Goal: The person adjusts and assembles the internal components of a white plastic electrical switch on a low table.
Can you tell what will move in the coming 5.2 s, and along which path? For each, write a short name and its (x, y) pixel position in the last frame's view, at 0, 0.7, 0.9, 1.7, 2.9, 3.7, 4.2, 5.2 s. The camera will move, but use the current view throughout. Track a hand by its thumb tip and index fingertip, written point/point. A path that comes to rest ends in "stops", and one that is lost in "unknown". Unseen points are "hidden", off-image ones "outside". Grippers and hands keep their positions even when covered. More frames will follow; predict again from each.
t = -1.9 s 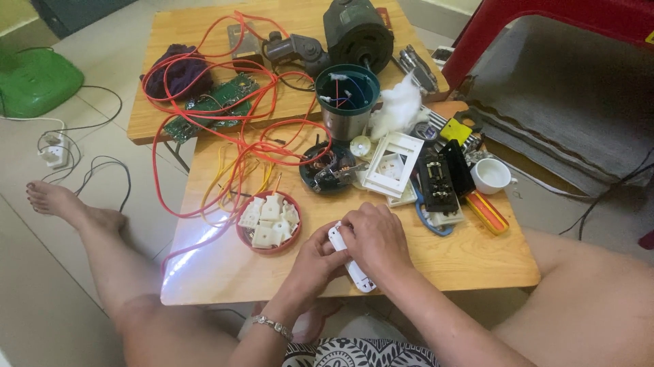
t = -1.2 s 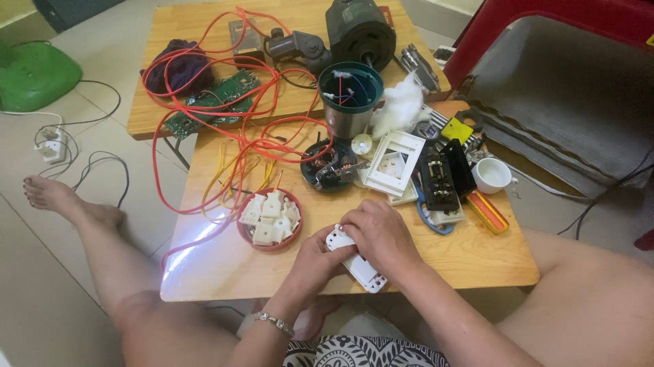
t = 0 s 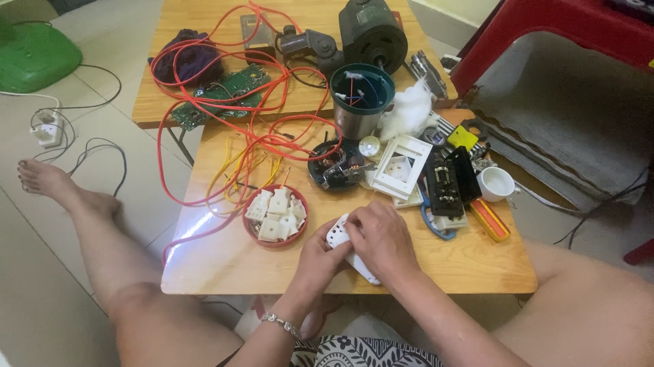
white plastic switch plate: (355, 252) (351, 239) (355, 237) (353, 241) (347, 235) (347, 233) (355, 233) (348, 237)
left hand: (350, 243)/(347, 222) (352, 241)/(344, 220) (351, 238)/(343, 216) (350, 240)/(342, 220) (352, 238)/(345, 222) (350, 232)/(344, 223) (351, 234)/(345, 220) (356, 250)/(341, 236)
right hand: (350, 225)/(355, 225) (347, 212)/(345, 206) (360, 209)/(356, 206) (354, 220)/(351, 217) (344, 218)/(341, 215) (347, 217)/(345, 214) (369, 221)/(367, 220) (350, 225)/(348, 223)

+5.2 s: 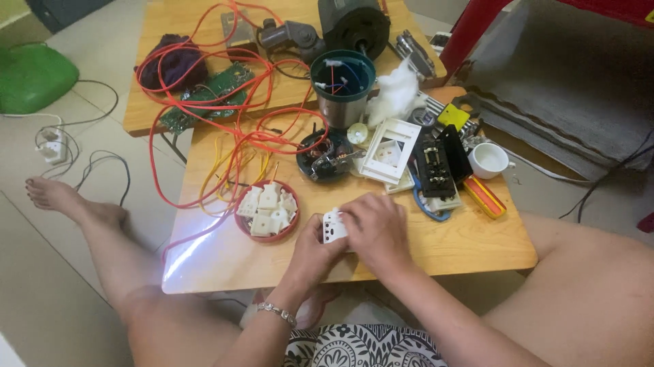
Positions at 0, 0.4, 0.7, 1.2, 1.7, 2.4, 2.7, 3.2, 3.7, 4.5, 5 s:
left hand: (352, 240)/(337, 227) (354, 244)/(337, 218) (357, 243)/(336, 215) (346, 243)/(337, 214) (344, 242)/(345, 221) (342, 244)/(342, 221) (342, 243)/(342, 221) (343, 242)/(344, 221) (344, 243)/(343, 222) (343, 242)/(343, 220) (342, 242)/(342, 213)
right hand: (343, 215)/(342, 213) (341, 214)/(340, 214) (376, 209)/(377, 206) (367, 211)/(364, 208) (355, 210)/(355, 204) (362, 206)/(360, 207) (371, 205)/(368, 203) (377, 206)/(370, 203) (359, 207)/(360, 209) (373, 204)/(372, 204) (372, 208)/(368, 202)

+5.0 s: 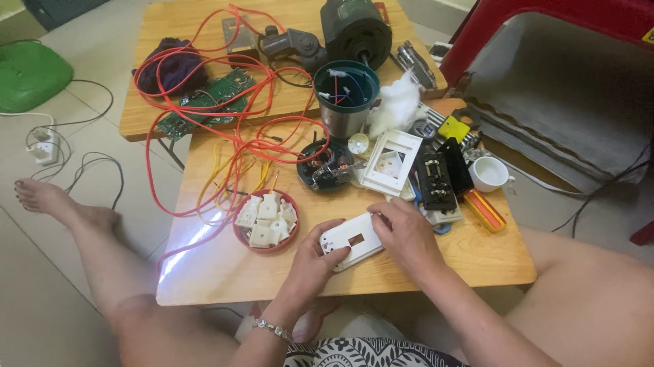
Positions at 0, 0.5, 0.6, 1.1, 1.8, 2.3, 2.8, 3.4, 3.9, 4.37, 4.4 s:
left hand: (344, 254)/(344, 224) (342, 252)/(340, 223) (344, 251)/(342, 225) (344, 253)/(340, 226) (349, 258)/(344, 220) (357, 259)/(345, 220) (356, 257)/(344, 220) (350, 255)/(341, 218) (355, 258)/(341, 219) (346, 258)/(347, 219) (346, 259)/(346, 218)
right hand: (375, 220)/(371, 214) (379, 226)/(380, 222) (379, 224)/(379, 220) (378, 226)/(378, 223) (373, 228)/(372, 220) (359, 221)/(360, 217) (367, 225)/(364, 216) (341, 240)/(336, 234) (360, 226)/(356, 219) (346, 244)/(341, 239) (346, 244)/(342, 239)

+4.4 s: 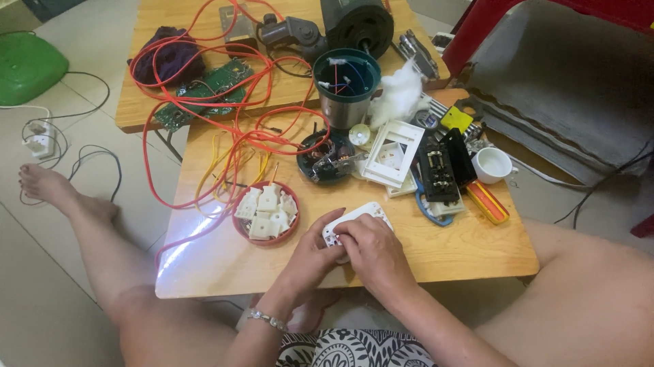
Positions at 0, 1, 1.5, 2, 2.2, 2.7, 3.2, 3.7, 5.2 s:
left hand: (343, 253)/(344, 212) (313, 216)/(341, 212) (329, 226)/(344, 218) (335, 231)/(341, 214) (341, 240)/(341, 214) (340, 237)/(339, 214) (341, 241)/(339, 215) (350, 239)/(335, 212) (356, 243)/(344, 214)
right hand: (343, 238)/(339, 233) (335, 241)/(332, 235) (344, 254)/(342, 249) (354, 263)/(354, 258) (355, 265)/(356, 260) (367, 246)/(366, 243) (374, 236)/(373, 230) (377, 231)/(376, 225) (369, 211)/(370, 207)

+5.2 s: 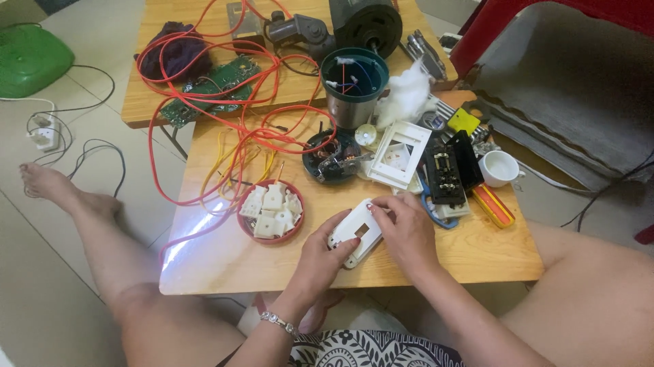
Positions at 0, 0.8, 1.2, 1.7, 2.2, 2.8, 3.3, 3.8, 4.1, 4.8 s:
white plastic switch plate: (358, 232) (358, 237) (356, 247) (356, 250) (357, 251) (352, 238) (360, 240) (360, 241) (362, 241) (365, 243)
left hand: (360, 241)/(348, 211) (362, 243)/(346, 211) (349, 242)/(343, 211) (351, 249)/(335, 209) (358, 248)/(345, 212) (354, 246)/(341, 208) stops
right hand: (374, 209)/(374, 205) (358, 205)/(358, 200) (351, 217)/(350, 216) (354, 218)/(351, 216) (346, 222)/(344, 218) (352, 219)/(351, 218) (361, 215)/(363, 217) (352, 218)/(354, 217) (353, 219)/(357, 218) (354, 235)/(352, 230)

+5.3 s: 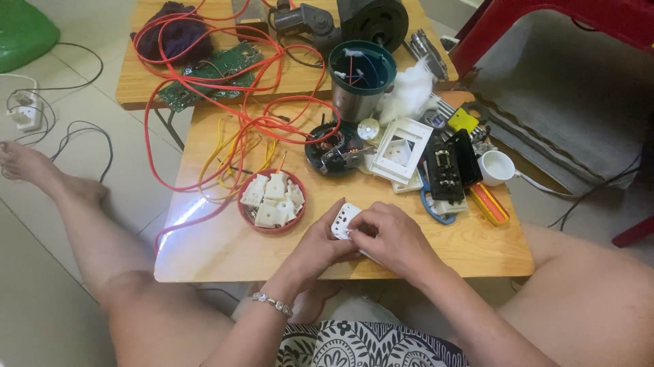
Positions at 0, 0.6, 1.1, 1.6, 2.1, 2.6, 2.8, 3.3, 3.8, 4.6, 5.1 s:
white plastic switch plate: (358, 232) (359, 235) (355, 233) (358, 234) (356, 231) (356, 225) (356, 224) (355, 220) (354, 219) stops
left hand: (359, 246)/(337, 202) (356, 245)/(334, 203) (359, 247)/(335, 205) (353, 245)/(344, 208) (354, 242)/(342, 205) (344, 230)/(339, 200) (344, 229)/(340, 201) (346, 228)/(340, 196) (345, 225)/(332, 191) (346, 232)/(335, 196) (346, 232)/(335, 198)
right hand: (354, 236)/(353, 232) (363, 226)/(362, 222) (354, 229)/(351, 225) (360, 223)/(361, 220) (358, 231)/(358, 230) (362, 228)/(364, 227) (364, 227)/(365, 226) (364, 221)/(363, 217) (363, 217)/(358, 212) (361, 220)/(360, 220) (360, 218)/(362, 222)

